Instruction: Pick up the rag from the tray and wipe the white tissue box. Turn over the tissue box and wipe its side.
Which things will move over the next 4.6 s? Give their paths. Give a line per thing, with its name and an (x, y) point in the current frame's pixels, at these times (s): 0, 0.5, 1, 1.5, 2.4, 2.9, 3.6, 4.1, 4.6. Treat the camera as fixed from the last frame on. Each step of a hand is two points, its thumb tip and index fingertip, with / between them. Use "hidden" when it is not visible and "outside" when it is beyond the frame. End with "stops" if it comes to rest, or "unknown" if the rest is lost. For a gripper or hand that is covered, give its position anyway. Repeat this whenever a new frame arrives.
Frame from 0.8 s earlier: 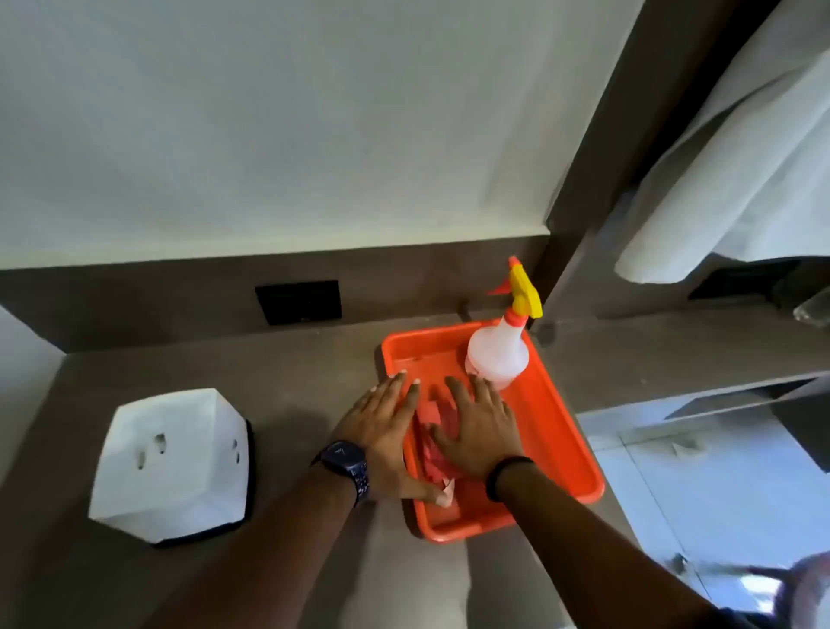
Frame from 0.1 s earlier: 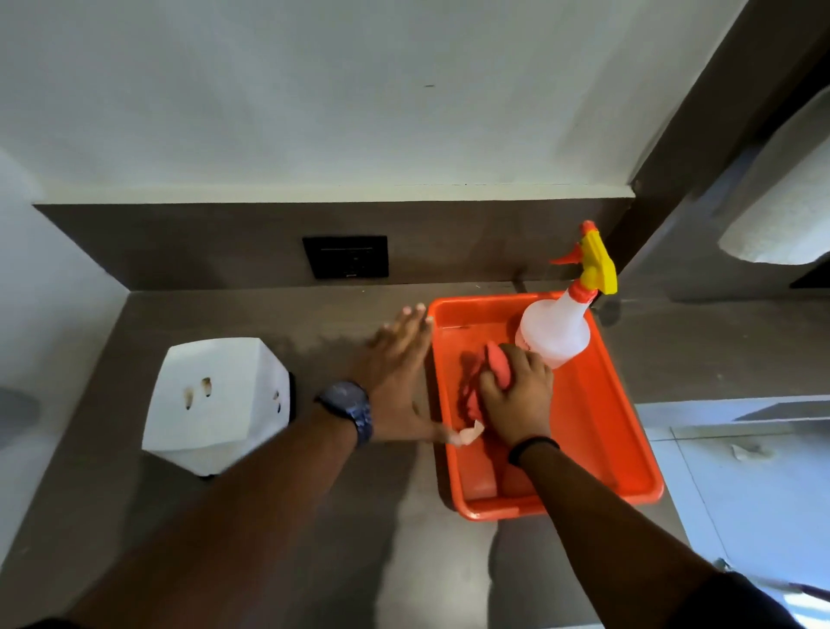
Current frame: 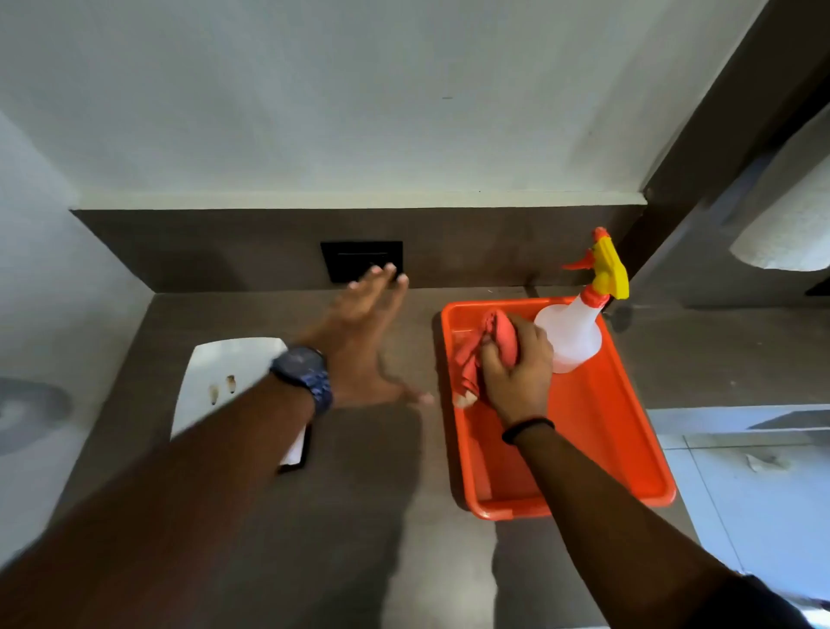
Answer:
red rag: (482, 350) (290, 400) (286, 394) (283, 392) (287, 407) (284, 401) (293, 405) (216, 356) (226, 354)
white tissue box: (233, 396) (238, 415) (246, 415) (244, 414) (244, 415) (242, 414) (235, 412) (179, 455) (204, 427)
left hand: (432, 396)/(399, 274) (250, 474)/(269, 325) (256, 461)/(277, 343) (253, 463)/(278, 346) (252, 464)/(278, 338) (253, 462)/(276, 335) (254, 467)/(258, 320) (219, 462)/(170, 302) (242, 458)/(181, 306)
right hand: (487, 342)/(493, 326) (296, 369)/(299, 357) (288, 366)/(300, 343) (290, 360)/(293, 337) (296, 374)/(297, 364) (291, 366)/(295, 358) (295, 363)/(292, 387) (182, 383)/(203, 337) (221, 367)/(240, 326)

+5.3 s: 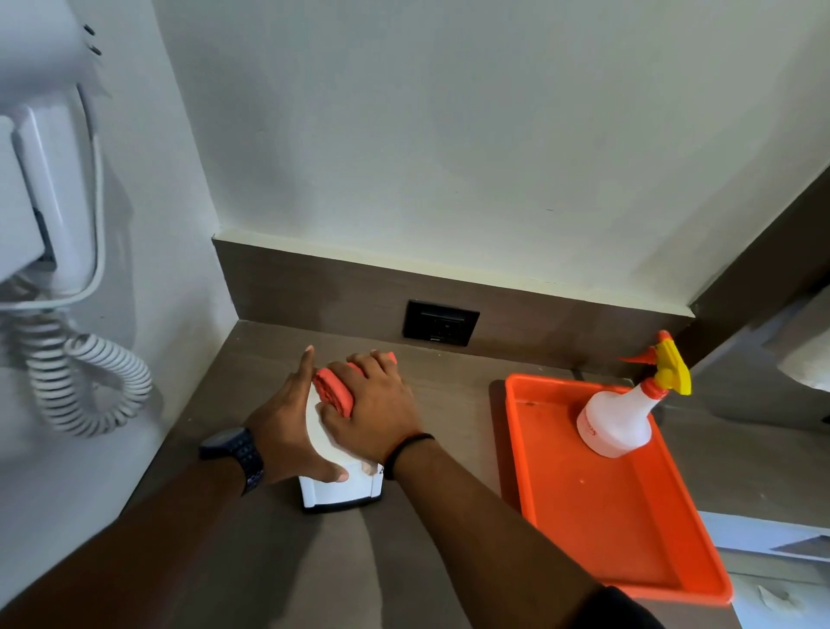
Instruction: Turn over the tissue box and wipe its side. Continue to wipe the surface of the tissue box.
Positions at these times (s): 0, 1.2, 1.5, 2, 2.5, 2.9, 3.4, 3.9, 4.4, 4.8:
red rag: (340, 386) (463, 432) (395, 449) (386, 434) (374, 432) (374, 426) (375, 418) (373, 431) (369, 427) (378, 436)
white tissue box: (335, 449) (360, 434) (355, 436) (347, 431) stops
left hand: (349, 478)/(306, 339) (393, 457)/(328, 338) (331, 482)/(367, 359) (318, 479)/(350, 374) (319, 477)/(346, 375) (326, 478)/(356, 368) (327, 475)/(354, 367) (327, 471)/(356, 367) (327, 471)/(353, 368) (333, 472)/(358, 363)
right hand: (322, 404)/(331, 367) (463, 423)/(467, 413) (392, 429)/(398, 422) (383, 422)/(392, 395) (394, 405)/(384, 388) (392, 394)/(389, 373) (391, 388)/(386, 369) (385, 400)/(381, 386) (374, 397)/(370, 384) (387, 398)/(372, 398)

